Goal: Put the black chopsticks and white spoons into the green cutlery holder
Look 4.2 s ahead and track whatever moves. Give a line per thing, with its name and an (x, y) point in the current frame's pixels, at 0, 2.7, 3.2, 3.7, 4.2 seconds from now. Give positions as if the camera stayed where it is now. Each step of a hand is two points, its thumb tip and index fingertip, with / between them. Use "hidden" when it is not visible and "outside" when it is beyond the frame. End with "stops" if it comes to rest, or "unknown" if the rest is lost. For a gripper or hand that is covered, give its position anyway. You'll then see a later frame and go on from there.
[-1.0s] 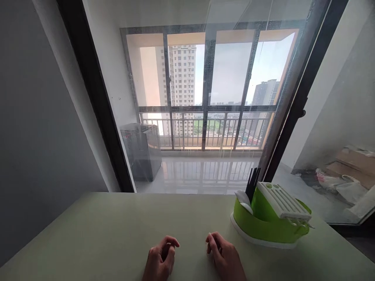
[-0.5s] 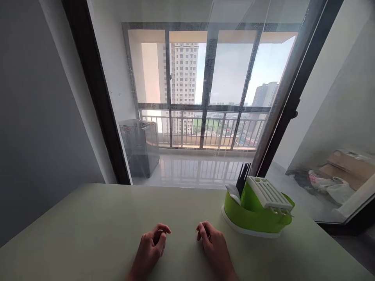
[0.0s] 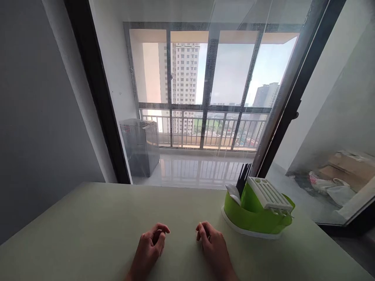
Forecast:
green cutlery holder: (258, 210) (238, 212) (207, 217) (198, 221) (198, 222)
bundle of black chopsticks: (243, 179) (223, 181) (193, 187) (183, 191) (183, 192)
bunch of white spoons: (233, 193) (211, 194) (178, 202) (167, 207) (168, 206)
left hand: (167, 233)/(169, 236) (167, 235)/(170, 238) (165, 229)/(168, 231) (147, 218)/(153, 213) (154, 183)/(161, 182)
right hand: (199, 224)/(197, 237) (256, 222)/(269, 210) (228, 226)/(235, 208) (222, 229)/(224, 211) (224, 227)/(220, 210)

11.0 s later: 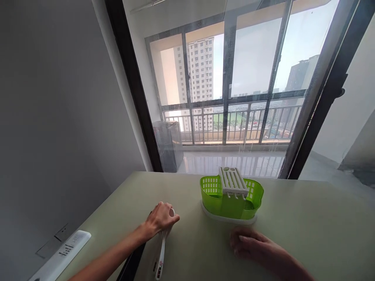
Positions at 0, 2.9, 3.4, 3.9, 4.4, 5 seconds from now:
green cutlery holder: (231, 197) (173, 182) stops
left hand: (175, 216)/(169, 220) (178, 182)/(181, 166) outside/(207, 264) unknown

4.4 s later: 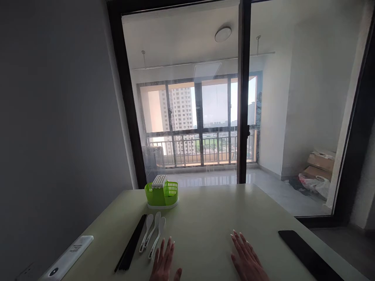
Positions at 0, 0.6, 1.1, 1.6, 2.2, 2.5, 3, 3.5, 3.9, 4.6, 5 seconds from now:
bundle of black chopsticks: (132, 244) (132, 244) (132, 244) (132, 244) (132, 244) (132, 244) (132, 244) (139, 238) (140, 236) (137, 237) (144, 223)
left hand: (174, 266)/(174, 245) (177, 267)/(177, 244) (178, 267)/(177, 244) (178, 267)/(177, 244) (178, 271)/(178, 247) (177, 272)/(178, 247) (167, 263)/(171, 250) (140, 245)/(130, 236) (139, 245)/(134, 238) (136, 240)/(133, 245) (144, 232)/(144, 236)
right hand: (232, 256)/(231, 236) (231, 258)/(229, 240) (230, 259)/(227, 240) (231, 259)/(228, 241) (231, 254)/(230, 237) (233, 255)/(233, 239) (234, 264)/(233, 245) stops

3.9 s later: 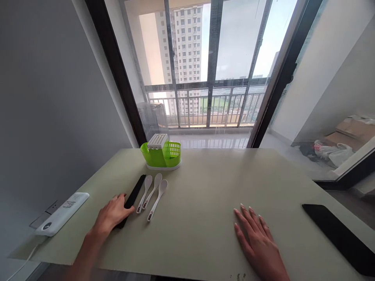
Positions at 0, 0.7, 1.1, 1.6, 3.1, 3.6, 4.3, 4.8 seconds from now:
bundle of black chopsticks: (132, 197) (127, 200) (133, 189) (189, 200) stops
bunch of white spoons: (152, 195) (152, 195) (152, 195) (152, 195) (153, 190) (159, 187) (218, 198) (220, 198)
left hand: (131, 206)/(126, 198) (127, 203)/(126, 205) (134, 197)/(136, 199) (187, 208)/(188, 205) (155, 195)/(149, 188) (156, 193)/(157, 192) (205, 206)/(212, 202) (207, 206)/(212, 200)
right hand: (236, 229)/(235, 210) (236, 230)/(234, 211) (235, 228)/(234, 210) (210, 217)/(213, 202) (204, 224)/(200, 208) (203, 223)/(199, 207) (221, 214)/(229, 198) (221, 217)/(227, 199)

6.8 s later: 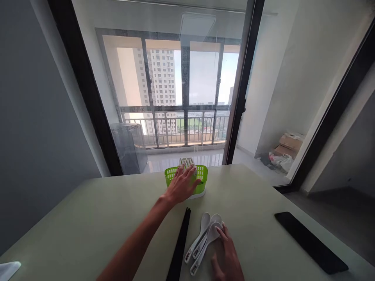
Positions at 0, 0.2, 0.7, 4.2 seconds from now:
green cutlery holder: (187, 180) (188, 181) (187, 183) (193, 186)
bundle of black chopsticks: (179, 244) (179, 244) (179, 244) (163, 258)
left hand: (200, 181)/(198, 167) (183, 181)/(181, 168) (174, 191)/(174, 182) (171, 209)/(174, 215)

